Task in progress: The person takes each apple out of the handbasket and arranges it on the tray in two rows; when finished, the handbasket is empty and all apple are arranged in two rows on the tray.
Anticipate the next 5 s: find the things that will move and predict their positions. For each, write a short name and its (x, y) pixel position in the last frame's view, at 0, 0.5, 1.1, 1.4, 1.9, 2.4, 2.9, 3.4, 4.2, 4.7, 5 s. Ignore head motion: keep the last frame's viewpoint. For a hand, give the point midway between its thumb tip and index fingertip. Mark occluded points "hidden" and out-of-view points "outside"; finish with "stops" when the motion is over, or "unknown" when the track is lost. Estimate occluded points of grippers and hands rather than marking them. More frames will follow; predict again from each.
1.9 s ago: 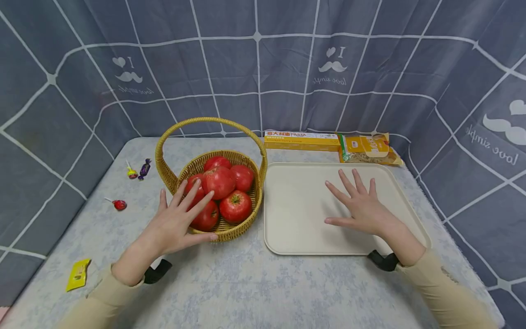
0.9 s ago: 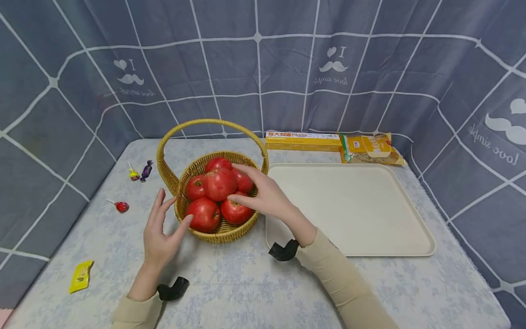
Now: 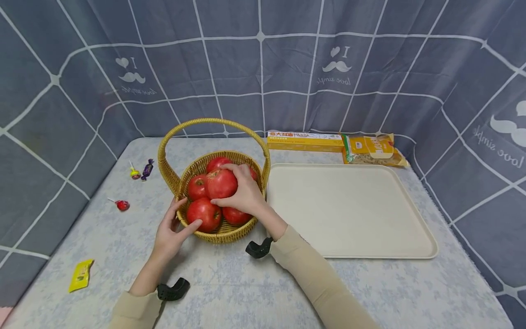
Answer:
red apple: (222, 185) (253, 163) (301, 149) (294, 159) (285, 170) stops
red apple: (238, 212) (238, 212) (238, 212) (238, 212) (238, 212) (238, 212) (238, 212) (238, 212) (236, 212) (238, 204) (264, 180)
right hand: (213, 183) (252, 162) (296, 143) (290, 154) (284, 166) (296, 139) (253, 173) (232, 193) (224, 213) (225, 203) (251, 177)

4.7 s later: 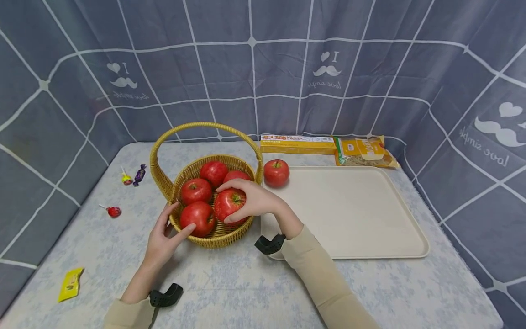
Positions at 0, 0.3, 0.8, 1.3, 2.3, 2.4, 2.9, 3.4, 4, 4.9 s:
red apple: (231, 207) (257, 183) (319, 156) (322, 168) (324, 171) stops
right hand: (218, 206) (244, 179) (312, 148) (318, 159) (329, 163) (329, 164) (338, 140) (270, 147) (205, 201) (194, 222)

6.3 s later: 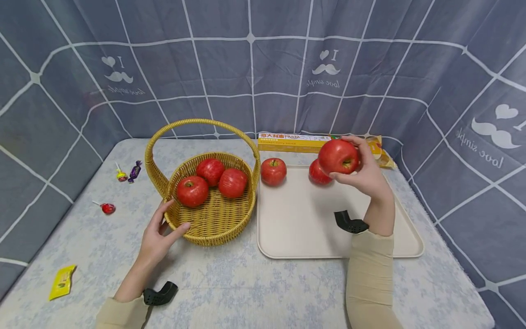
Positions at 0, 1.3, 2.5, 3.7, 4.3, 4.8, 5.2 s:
red apple: (339, 158) (367, 173) stops
red apple: (233, 183) (233, 183) (233, 183) (228, 183) (218, 207) (238, 206) (268, 212)
right hand: (333, 156) (368, 171) (352, 135) (214, 180) (205, 206) (229, 205) (261, 212)

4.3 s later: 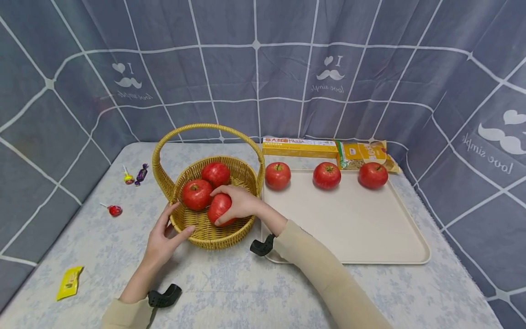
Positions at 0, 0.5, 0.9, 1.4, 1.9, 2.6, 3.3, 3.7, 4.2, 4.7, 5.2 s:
red apple: (223, 209) (242, 208) (272, 215) (279, 226) (280, 226) (274, 230) stops
red apple: (215, 175) (215, 175) (215, 175) (215, 175) (215, 175) (215, 175) (215, 175) (214, 177) (216, 178) (205, 174) (238, 196)
right hand: (210, 208) (233, 208) (265, 215) (272, 227) (272, 226) (208, 177) (192, 161) (200, 170) (205, 177) (193, 172) (227, 190)

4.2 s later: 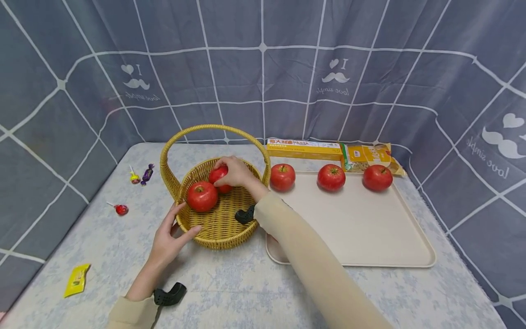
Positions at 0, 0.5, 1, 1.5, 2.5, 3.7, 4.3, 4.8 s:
red apple: (222, 178) (213, 174) (246, 196) (318, 204) (345, 226) hidden (345, 226) (345, 226)
right hand: (211, 177) (201, 172) (235, 190) (310, 193) (343, 209) (242, 150) (191, 179) (187, 191)

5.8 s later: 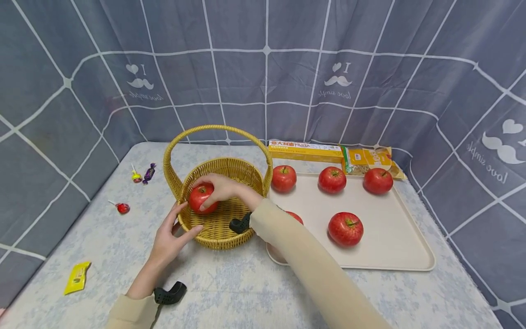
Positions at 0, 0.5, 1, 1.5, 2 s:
red apple: (204, 198) (207, 190) (273, 194) (361, 198) (402, 219)
right hand: (193, 199) (198, 194) (266, 198) (355, 198) (400, 216)

